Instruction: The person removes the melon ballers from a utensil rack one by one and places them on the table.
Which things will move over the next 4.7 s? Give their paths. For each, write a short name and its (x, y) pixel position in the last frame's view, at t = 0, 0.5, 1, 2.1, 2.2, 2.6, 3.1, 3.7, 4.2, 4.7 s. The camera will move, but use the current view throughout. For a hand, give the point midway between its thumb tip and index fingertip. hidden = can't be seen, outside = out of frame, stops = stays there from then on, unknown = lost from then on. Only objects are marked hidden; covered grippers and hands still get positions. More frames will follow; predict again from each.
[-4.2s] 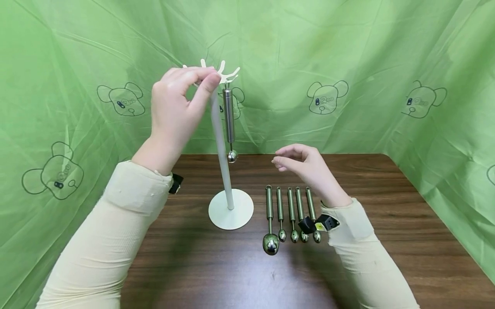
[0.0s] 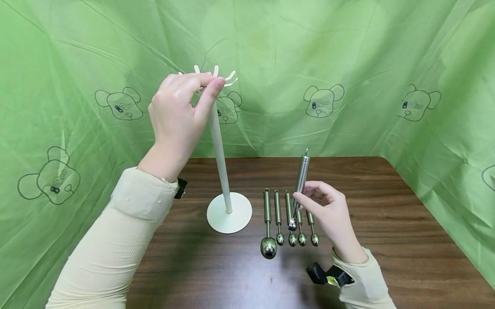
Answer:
steel melon baller: (299, 189) (316, 189) (323, 191) (323, 203) (323, 204) (323, 209) (324, 212) (323, 215) stops
right hand: (297, 194) (313, 192) (321, 192) (323, 201) (323, 203) (323, 209) (323, 213) (323, 216) stops

